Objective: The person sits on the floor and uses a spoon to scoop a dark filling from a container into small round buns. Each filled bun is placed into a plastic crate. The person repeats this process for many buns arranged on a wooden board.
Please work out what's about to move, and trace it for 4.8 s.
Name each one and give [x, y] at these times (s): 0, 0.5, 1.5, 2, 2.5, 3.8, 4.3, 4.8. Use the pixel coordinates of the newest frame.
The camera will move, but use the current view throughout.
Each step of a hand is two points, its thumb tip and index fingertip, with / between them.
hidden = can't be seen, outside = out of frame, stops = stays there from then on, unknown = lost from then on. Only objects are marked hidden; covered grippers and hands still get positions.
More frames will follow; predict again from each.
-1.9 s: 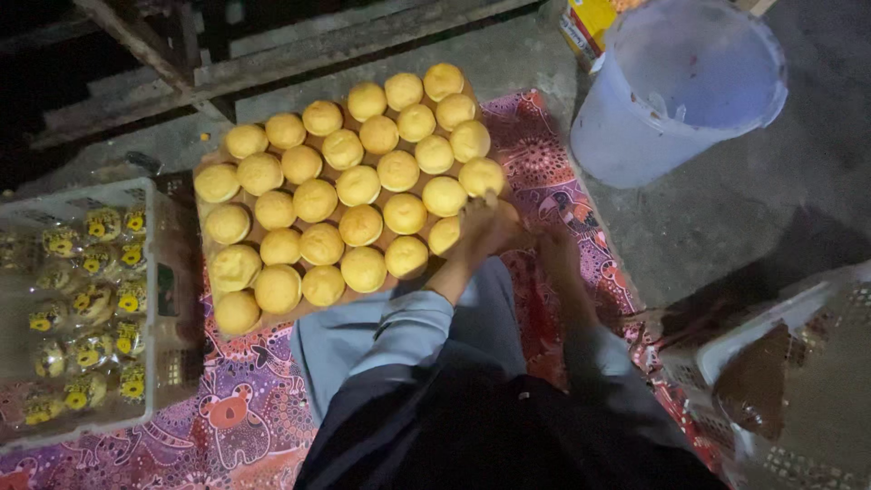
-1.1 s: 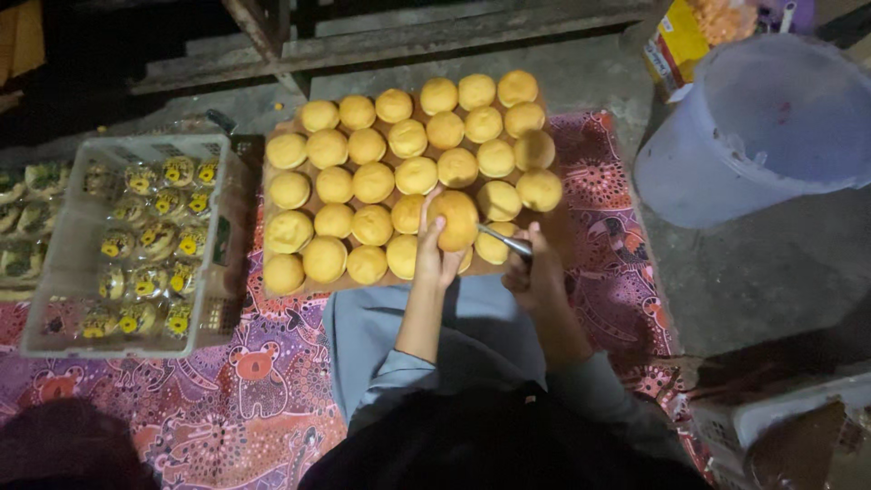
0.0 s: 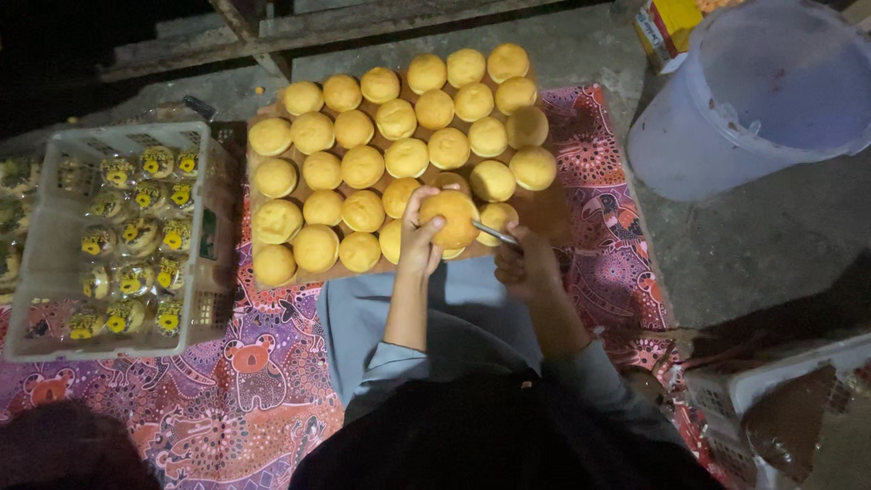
metal poking tool: [497, 235] hidden hidden [599, 206] [649, 228] [435, 201] [389, 199] [389, 192]
round golden bun: [449, 218] [480, 238] [506, 245] [538, 214] [557, 219] stops
round golden bun: [532, 167] [532, 167] [532, 167] [532, 167] [532, 167] [402, 203] [380, 209] [381, 205]
left hand: [443, 221]/[436, 192] [491, 232]/[487, 213] [510, 221]/[517, 220] [541, 241]/[548, 188] [567, 206]/[573, 182] [377, 184]/[386, 166] [339, 182]/[373, 166] [345, 181]/[375, 166]
right hand: [515, 226]/[517, 245] [515, 223]/[519, 234] [522, 227]/[525, 239] [631, 198]/[630, 189] [681, 216]/[672, 227] [459, 188]/[464, 196] [405, 213]/[413, 200] [403, 204]/[407, 191]

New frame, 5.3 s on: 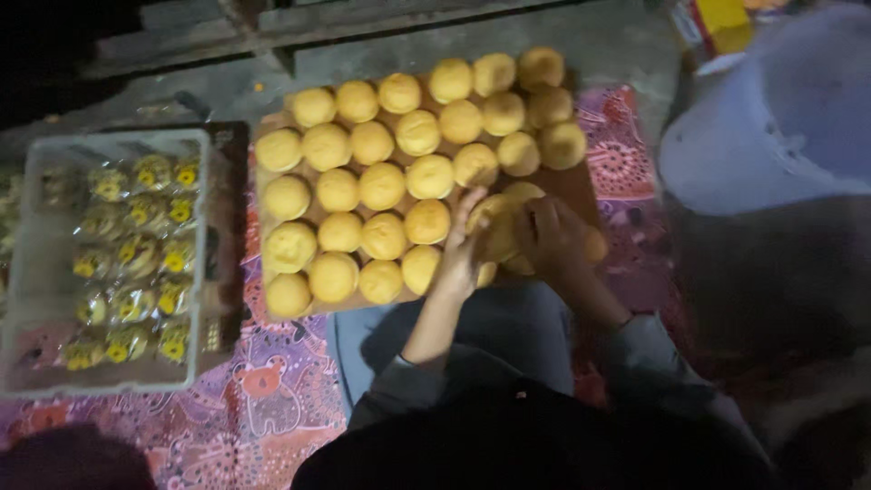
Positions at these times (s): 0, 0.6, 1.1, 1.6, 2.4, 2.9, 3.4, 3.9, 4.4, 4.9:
metal poking tool: [575, 252] [729, 256] [650, 256] [563, 232] [553, 264] [614, 242] [672, 221] [726, 202] [718, 234] [642, 213]
round golden bun: [498, 227] [593, 212] [581, 207] stops
round golden bun: [561, 143] [561, 143] [578, 151] [519, 210] [511, 266] [512, 261] [549, 236] [587, 171] [591, 165] [576, 171]
round golden bun: [550, 106] [550, 106] [550, 106] [550, 106] [550, 106] [550, 106] [550, 106] [550, 106] [550, 106] [546, 128]
left hand: [483, 223]/[482, 198] [569, 240]/[604, 197] [587, 162]/[568, 124] [500, 194]/[511, 170] [504, 235]/[513, 227] [499, 239]/[499, 231] [552, 226]/[545, 205] [575, 197]/[595, 158] [582, 179]/[598, 136] [560, 132]/[540, 106]
right hand: [519, 213]/[527, 210] [769, 251]/[762, 261] [658, 254]/[652, 248] [573, 245]/[580, 240] [544, 242]/[549, 256] [529, 235]/[529, 244] [569, 213]/[573, 222] [752, 194]/[735, 210] [744, 239]/[730, 248] [649, 224]/[645, 207]

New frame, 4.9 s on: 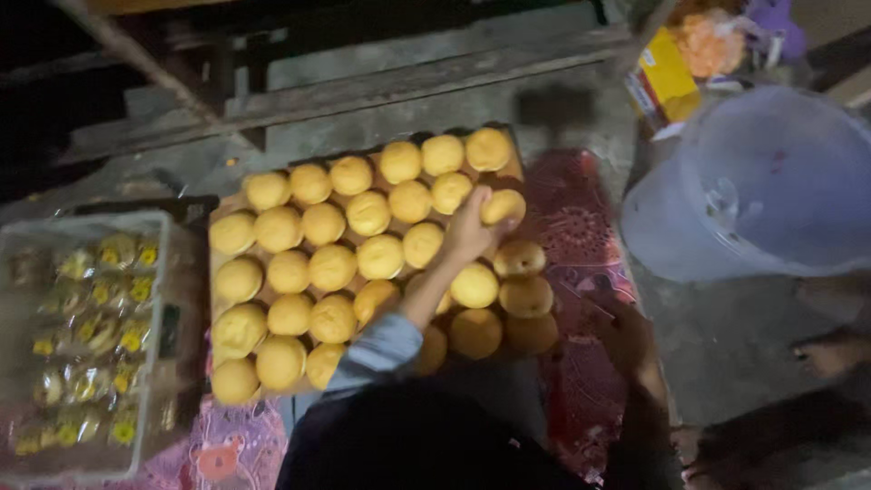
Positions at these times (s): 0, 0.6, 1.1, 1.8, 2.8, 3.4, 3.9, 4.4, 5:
metal poking tool: [588, 302] [246, 407] [101, 410] [115, 361] [139, 343] [144, 336] [364, 251] hidden hidden
round golden bun: [502, 208] [225, 409] [120, 392] [117, 380] [159, 356] [156, 350] [344, 262] [502, 223] [525, 217]
round golden bun: [487, 148] [487, 148] [487, 148] [487, 148] [487, 148] [487, 148] [487, 148] [487, 148] [509, 136]
left hand: [508, 220]/[490, 194] [158, 431]/[174, 408] [28, 427]/[44, 401] [39, 378]/[53, 361] [97, 363]/[109, 349] [98, 348]/[112, 336] [312, 244]/[324, 237] [497, 252]/[510, 204] [508, 126]/[488, 91]
right hand: [593, 314]/[592, 296] [258, 404]/[254, 405] [109, 409]/[113, 402] [84, 352]/[111, 356] [112, 338]/[130, 343] [113, 335]/[125, 341] [346, 236]/[356, 252] [582, 211]/[586, 229] [661, 250]/[651, 270]

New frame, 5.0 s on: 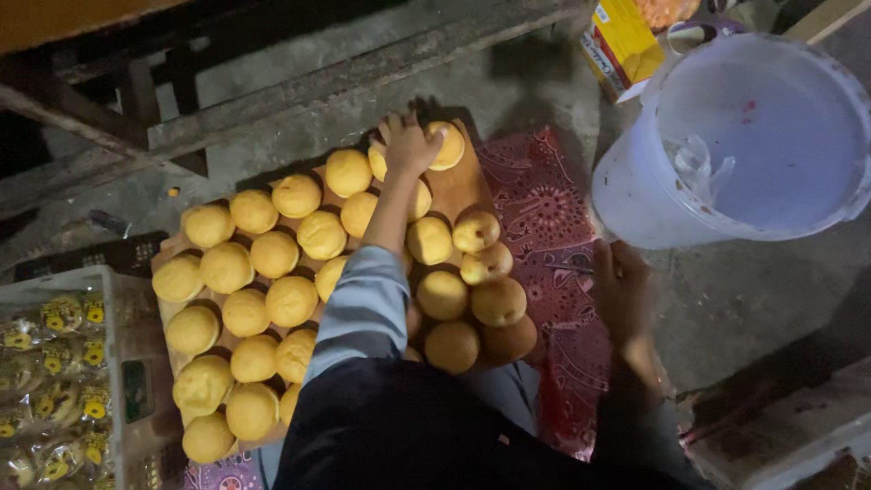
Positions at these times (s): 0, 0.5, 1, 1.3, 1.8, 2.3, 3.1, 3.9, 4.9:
metal poking tool: hidden [485, 200] hidden hidden hidden [505, 198] [575, 359] [474, 470] [470, 434]
round golden bun: [442, 144] [441, 195] [437, 246] [437, 273] [459, 271] [465, 186] [462, 197] stops
round golden bun: [452, 346] [452, 346] [452, 346] [452, 346] [452, 346] [452, 346] [455, 337] [434, 440] [447, 440]
left hand: [440, 134]/[410, 102] [417, 176]/[429, 164] [453, 240]/[456, 223] [441, 244]/[449, 234] [443, 243]/[449, 234] [471, 220]/[471, 170] [463, 345]/[435, 319] [416, 432]/[426, 404] [443, 425]/[450, 412]
right hand: [605, 247]/[600, 267] [507, 208]/[511, 202] [462, 240]/[472, 243] [467, 240]/[472, 248] [470, 239]/[482, 259] [534, 178]/[533, 193] [605, 361]/[595, 377] [489, 478]/[496, 477] [546, 390]/[545, 380]

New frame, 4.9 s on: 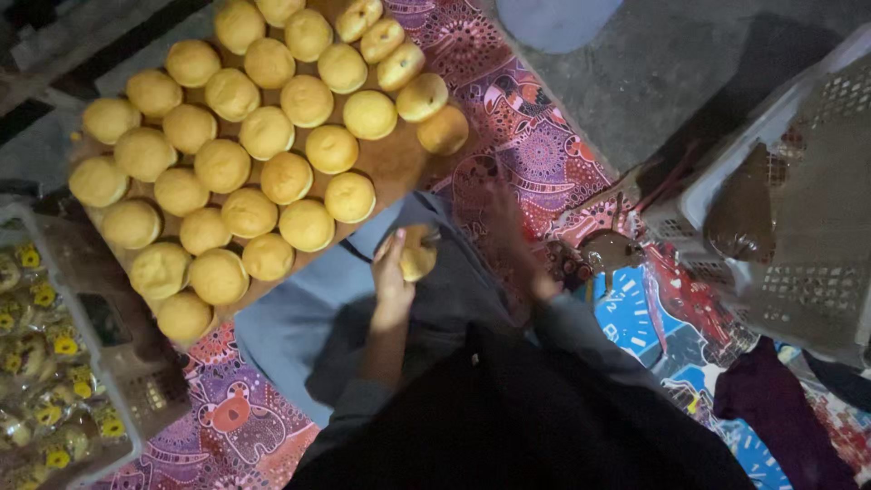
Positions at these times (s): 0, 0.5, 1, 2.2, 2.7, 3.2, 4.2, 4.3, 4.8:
metal poking tool: [430, 238] [445, 244] [443, 228] hidden [431, 151] [466, 147] [378, 169] [382, 172] [399, 141]
round golden bun: [412, 253] [419, 254] [422, 240] [391, 234] [394, 165] stops
round golden bun: [369, 114] [369, 114] [369, 114] [369, 114] [369, 114] [368, 121] [348, 177] [350, 182] [371, 179]
red scissors: [561, 259] [562, 239] [641, 275] [641, 275] [641, 275] [641, 275] hidden hidden hidden
left hand: [402, 235]/[407, 227] [412, 236]/[414, 227] [405, 224]/[416, 217] [368, 211]/[376, 206] [401, 190]/[387, 138] [371, 118]/[338, 100] [329, 155]/[333, 140] [334, 155]/[343, 141] [342, 158]/[351, 150]
right hand: [491, 189]/[490, 186] [572, 225]/[589, 212] [582, 233]/[593, 222] [389, 200]/[395, 208] [447, 133]/[455, 133] [489, 130]/[488, 140] [372, 149]/[375, 152] [370, 154]/[368, 157] [369, 148]/[374, 152]

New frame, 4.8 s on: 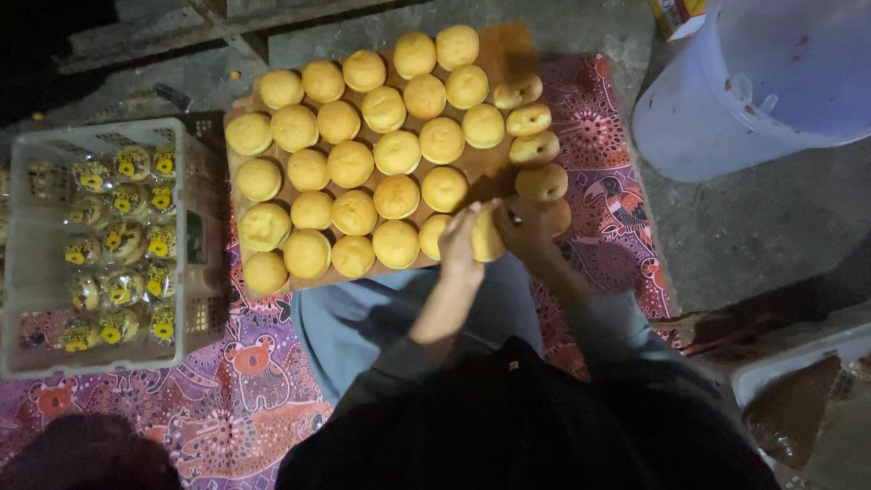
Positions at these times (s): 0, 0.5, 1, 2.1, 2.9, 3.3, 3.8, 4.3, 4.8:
metal poking tool: [531, 216] [563, 197] [634, 249] [511, 230] [566, 195] [593, 177] [654, 208] [516, 150] hidden
round golden bun: [486, 233] [495, 196] [504, 188] [504, 188] [504, 188] [504, 188] [504, 188] [504, 188] hidden
round golden bun: [483, 125] [483, 125] [497, 128] [483, 219] [492, 222] [501, 153] stops
round golden bun: [467, 86] [467, 86] [467, 86] [467, 86] [467, 86] [467, 86] [492, 82] [471, 147] [491, 198]
left hand: [472, 206]/[481, 200] [492, 218]/[504, 174] [492, 130]/[474, 111] [494, 207]/[495, 191] [500, 200]/[487, 188] [495, 178]/[514, 137] [488, 87]/[467, 55] [450, 130]/[463, 120] [497, 170]/[502, 159]
right hand: [498, 207]/[500, 210] [597, 175]/[591, 174] [679, 237]/[658, 250] [514, 212]/[516, 223] [512, 204]/[518, 196] [632, 157]/[623, 175] [697, 188]/[679, 206] [534, 159]/[537, 150] [511, 175]/[520, 179]

